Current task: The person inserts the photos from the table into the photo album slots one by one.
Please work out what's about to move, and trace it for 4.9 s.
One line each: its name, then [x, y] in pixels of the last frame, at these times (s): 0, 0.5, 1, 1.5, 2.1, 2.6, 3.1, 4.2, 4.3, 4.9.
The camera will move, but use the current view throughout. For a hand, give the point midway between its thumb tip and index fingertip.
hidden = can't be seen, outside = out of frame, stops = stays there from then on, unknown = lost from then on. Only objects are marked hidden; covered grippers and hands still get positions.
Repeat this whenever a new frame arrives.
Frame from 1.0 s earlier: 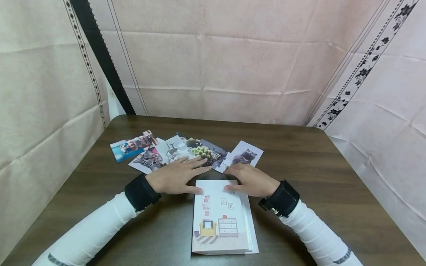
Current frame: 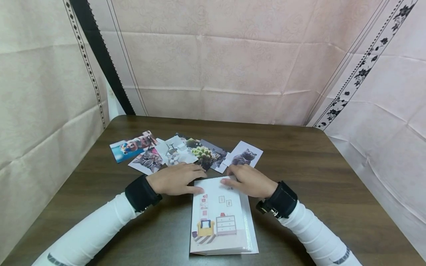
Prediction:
white photo album: [221, 216] [218, 214] [216, 215] [214, 215] [209, 216] [197, 216] [194, 218] stops
left hand: [204, 185] [208, 177] [208, 177] [201, 171] [187, 165] [171, 171] [172, 181] [192, 177] stops
right hand: [221, 180] [219, 173] [216, 171] [216, 177] [218, 186] [218, 188] [219, 188] [237, 170] [237, 170] [241, 162]

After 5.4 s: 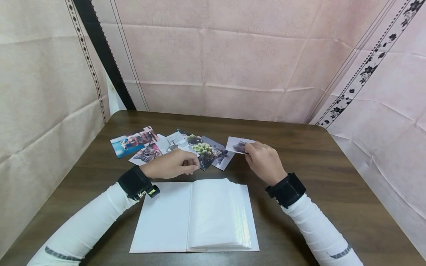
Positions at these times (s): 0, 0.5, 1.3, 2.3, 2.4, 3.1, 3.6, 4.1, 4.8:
gray cat photo: [242, 146] [226, 151] [212, 156] [198, 146] [198, 146] [197, 148] [199, 148] stops
left hand: [196, 169] [201, 147] [201, 151] [186, 142] [186, 142] [186, 144] stops
right hand: [245, 153] [232, 160] [217, 173] [216, 181] [216, 182] [213, 183] [211, 185] stops

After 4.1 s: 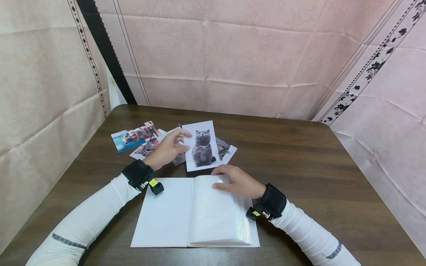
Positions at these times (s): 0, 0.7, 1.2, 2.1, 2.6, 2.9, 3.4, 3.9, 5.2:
gray cat photo: [201, 146] [201, 147] [200, 146] [202, 146] [205, 145] [206, 145] [206, 147] [207, 150] [207, 155]
right hand: [210, 182] [209, 182] [211, 181] [217, 177] [217, 176] [217, 176] [218, 174] [220, 171] [220, 163]

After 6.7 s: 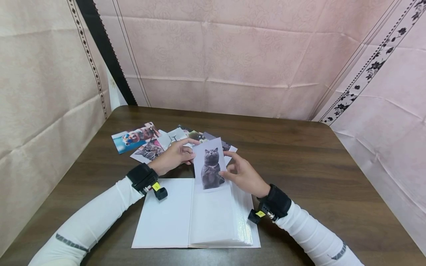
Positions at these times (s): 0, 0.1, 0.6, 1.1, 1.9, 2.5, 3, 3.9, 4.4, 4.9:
gray cat photo: [210, 166] [210, 166] [211, 170] [212, 175] [212, 181] [211, 184] [211, 186] [211, 191] [212, 194] [212, 198]
left hand: [196, 149] [196, 149] [197, 151] [197, 155] [199, 160] [199, 161] [199, 162] [200, 167] [202, 169] [201, 171]

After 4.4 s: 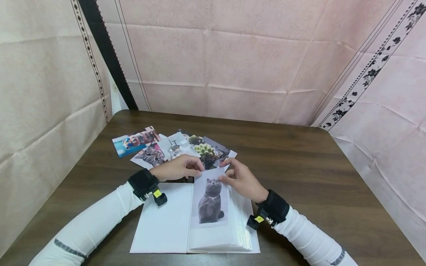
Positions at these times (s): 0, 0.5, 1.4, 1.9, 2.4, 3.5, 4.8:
gray cat photo: [211, 198] [211, 202] [212, 208] [212, 211] [206, 209] hidden hidden
left hand: [201, 173] [201, 175] [202, 178] [203, 181] [203, 174] [185, 177] [185, 163]
right hand: [218, 173] [218, 175] [217, 177] [217, 177] [213, 171] [207, 191] [207, 190]

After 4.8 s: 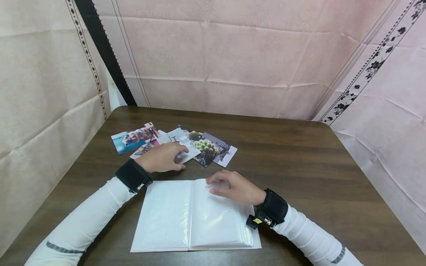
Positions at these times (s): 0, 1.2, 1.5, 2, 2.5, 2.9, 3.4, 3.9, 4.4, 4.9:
pale photo of a figure with a shark: [178, 145] [178, 143] [178, 137] [183, 137] [195, 136] [200, 145] [200, 152] [200, 166] [183, 166] [188, 145]
left hand: [185, 160] [180, 155] [180, 147] [183, 141] [182, 136] [185, 131] [184, 134] [186, 137] [187, 134] [184, 155]
right hand: [207, 187] [207, 187] [208, 187] [208, 187] [211, 181] [226, 158] [218, 153] [196, 152] [196, 154] [202, 145]

